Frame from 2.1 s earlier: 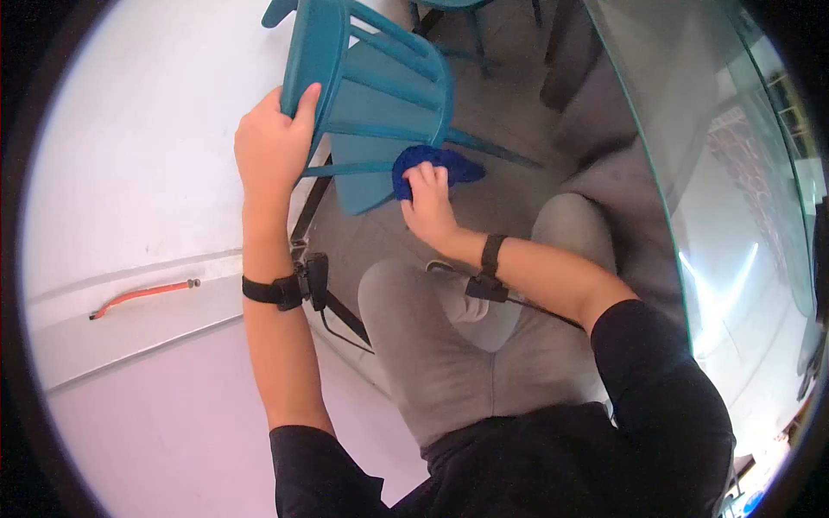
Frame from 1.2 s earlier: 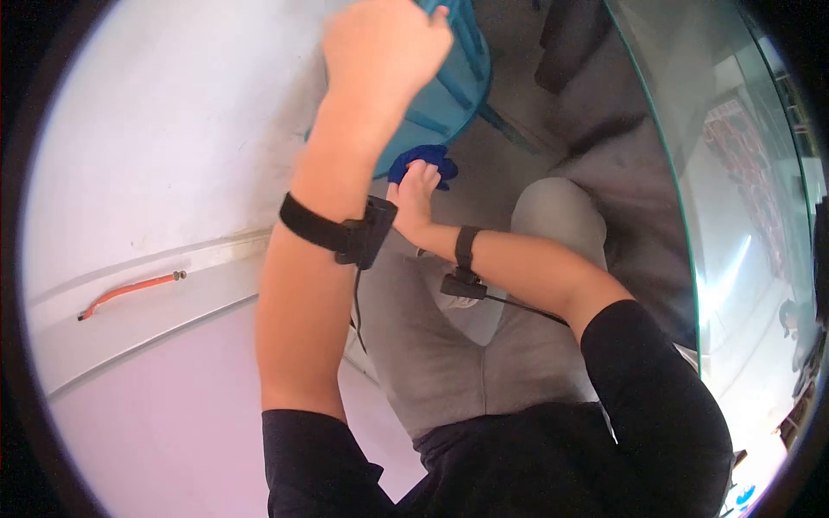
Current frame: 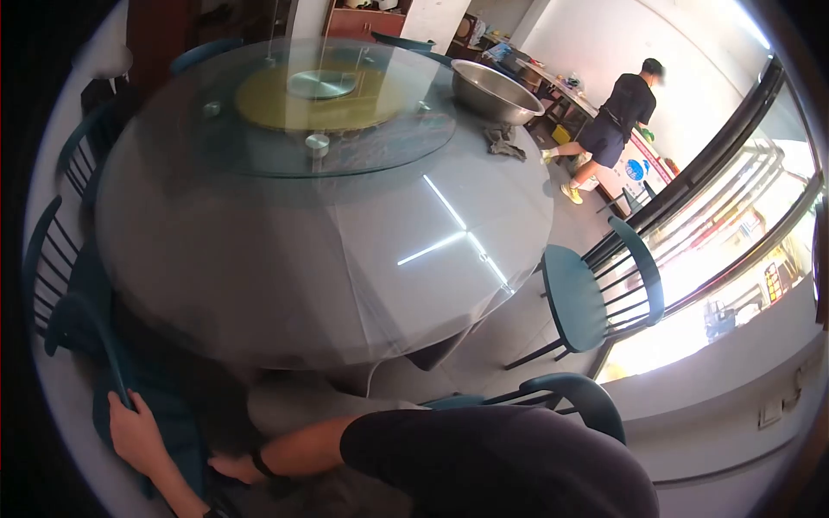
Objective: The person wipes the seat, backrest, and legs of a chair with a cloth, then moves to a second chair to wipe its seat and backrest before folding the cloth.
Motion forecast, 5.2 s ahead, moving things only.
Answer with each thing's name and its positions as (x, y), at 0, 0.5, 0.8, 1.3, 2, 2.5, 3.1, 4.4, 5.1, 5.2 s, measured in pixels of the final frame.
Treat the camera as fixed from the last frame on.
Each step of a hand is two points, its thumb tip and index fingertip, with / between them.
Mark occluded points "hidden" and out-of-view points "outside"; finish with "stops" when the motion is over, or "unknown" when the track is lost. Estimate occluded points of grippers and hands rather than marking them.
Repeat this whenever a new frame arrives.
teal spindle-back chair: (143, 401) (158, 388) (159, 383) (156, 407) (153, 425) (147, 438) (144, 436) (142, 426) stops
dark blue cloth: hidden hidden hidden hidden (220, 444) (217, 437) (225, 453) (218, 475) (181, 372) (167, 361)
left hand: (125, 395)/(110, 396) (150, 426)/(139, 441) (149, 425)/(143, 456) (147, 436)/(140, 458) (177, 515)/outside (186, 497)/(197, 499) (205, 473)/(220, 480) (206, 474)/(180, 492) stops
right hand: (208, 458)/(209, 452) (199, 457)/(198, 451) (199, 462)/(199, 453) (203, 461)/(203, 453) (211, 437)/(210, 427) (202, 426)/(203, 414) (212, 443)/(219, 433) (209, 480)/(214, 470) (179, 373)/(183, 367) (167, 380)/(172, 375)

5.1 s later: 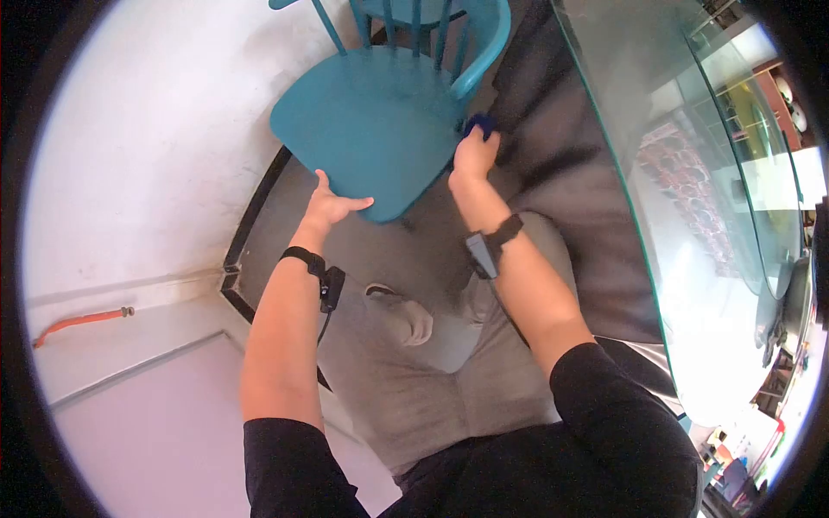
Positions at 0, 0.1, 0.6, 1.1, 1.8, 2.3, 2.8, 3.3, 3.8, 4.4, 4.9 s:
teal spindle-back chair: (382, 104) (382, 104) (386, 103) (386, 112) (374, 114) (380, 112) (381, 107) (395, 93) stops
dark blue cloth: (478, 127) (488, 109) (417, 177) (428, 155) (408, 159) (389, 182) (425, 156) (421, 164) (422, 170) (433, 188) (427, 177)
left hand: (367, 203)/(312, 176) (370, 202)/(314, 175) (359, 203)/(308, 173) (370, 202)/(314, 175) (367, 200)/(315, 173) (368, 202)/(316, 172) (368, 197)/(316, 169) (361, 210)/(317, 173) (575, 40)/(501, 6) (524, 77)/(496, 32) (544, 70)/(480, 39)
right hand: (478, 127)/(481, 126) (468, 118)/(472, 119) (373, 219)/(376, 207) (385, 184)/(397, 168) (427, 146)/(458, 135) (404, 207)/(401, 190) (452, 144)/(481, 121) (437, 147)/(469, 118) (441, 156)/(468, 126) (433, 154)/(455, 125) (434, 161)/(460, 128)

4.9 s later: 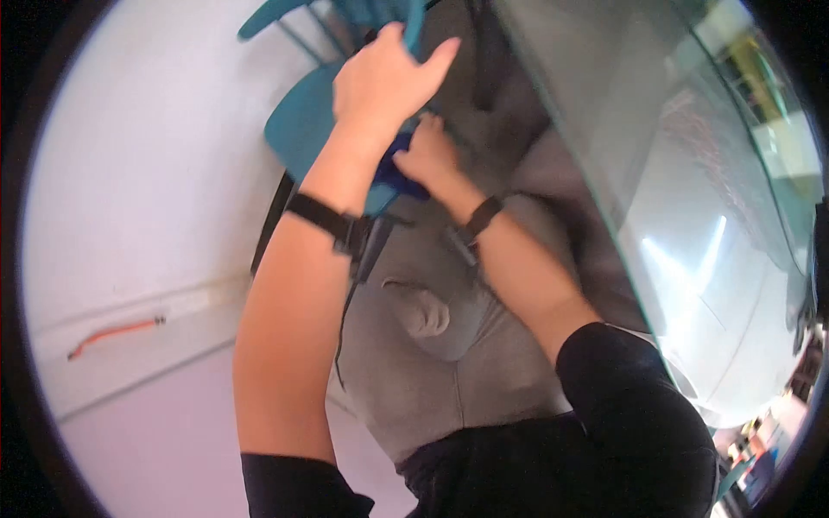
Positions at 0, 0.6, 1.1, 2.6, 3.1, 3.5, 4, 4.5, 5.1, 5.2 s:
teal spindle-back chair: (343, 104) (337, 89) (337, 86) (361, 89) (353, 87) (357, 85) stops
dark blue cloth: (399, 171) (397, 197) (411, 241) (410, 251) (409, 252) (411, 254) (408, 256) (409, 257) (406, 249) (408, 248)
left hand: (454, 45)/(397, 34) (442, 51)/(390, 55) (421, 52)/(388, 56) stops
right hand: (403, 154)/(424, 118) (388, 181)/(407, 154) (410, 210)/(405, 218) (401, 232)/(408, 211) (402, 230)/(409, 210) (399, 231)/(405, 212) (397, 232)/(401, 215) (395, 234)/(402, 215) (398, 230)/(411, 208) (401, 228)/(415, 206)

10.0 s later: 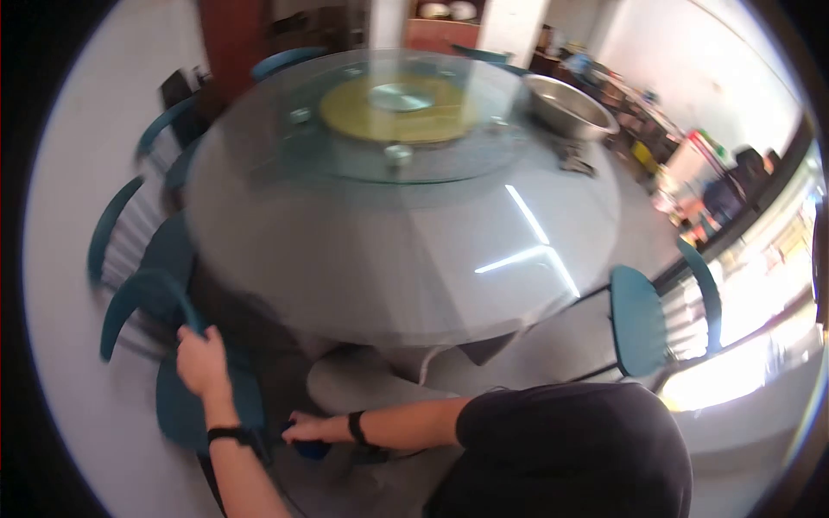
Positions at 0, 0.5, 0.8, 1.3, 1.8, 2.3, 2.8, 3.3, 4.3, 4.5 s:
teal spindle-back chair: (188, 372) (181, 377) (182, 380) (181, 380) (180, 378) (182, 388) (200, 384) stops
dark blue cloth: (308, 445) (306, 445) (303, 440) (306, 439) (305, 438) (310, 437) (294, 428) (286, 429) (288, 410) (286, 415)
left hand: (205, 330)/(192, 339) (201, 330)/(190, 339) (202, 330)/(191, 341) (201, 332)/(191, 341) (201, 332)/(191, 341) (208, 327)/(195, 338) (225, 434)/(226, 448) (245, 444)/(254, 444) (238, 434)/(256, 429) (234, 439)/(255, 434)
right hand: (287, 440)/(287, 422) (283, 429)/(287, 431) (282, 419)/(284, 421) (283, 414)/(287, 421) (284, 417)/(287, 425) (285, 415)/(286, 426) (281, 404)/(278, 416) (275, 402)/(271, 413) (280, 386)/(269, 395) (275, 389)/(266, 398)

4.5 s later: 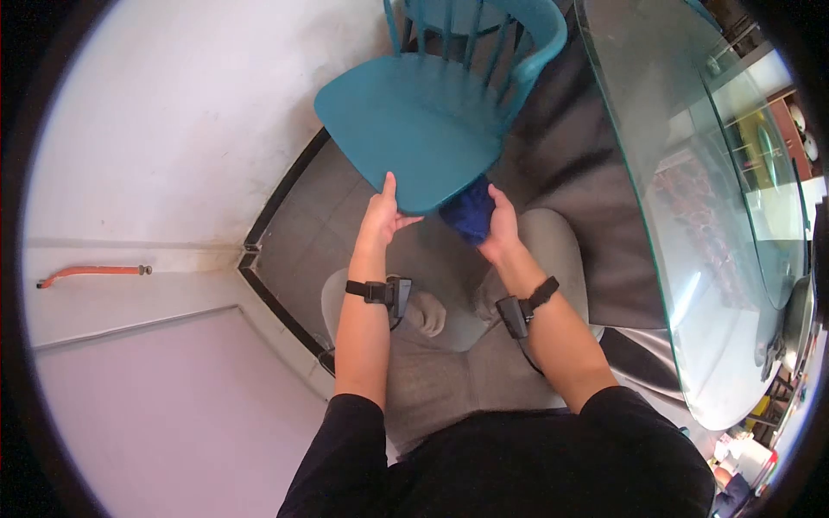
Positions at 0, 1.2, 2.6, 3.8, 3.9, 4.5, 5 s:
teal spindle-back chair: (421, 106) (399, 105) (391, 109) (388, 108) (390, 112) (390, 121) (391, 111)
dark blue cloth: (468, 211) (423, 207) (437, 225) (417, 209) (410, 175) (461, 249) (408, 189)
left hand: (389, 172)/(408, 187) (369, 159)/(385, 162) (350, 154)/(369, 156) (349, 153)/(367, 154) (356, 156)/(371, 158) stops
right hand: (491, 185)/(469, 179) (427, 210)/(425, 213) (431, 235)/(432, 228) (414, 216)/(424, 205) (394, 172)/(402, 161) (455, 256)/(459, 248) (398, 200)/(400, 180)

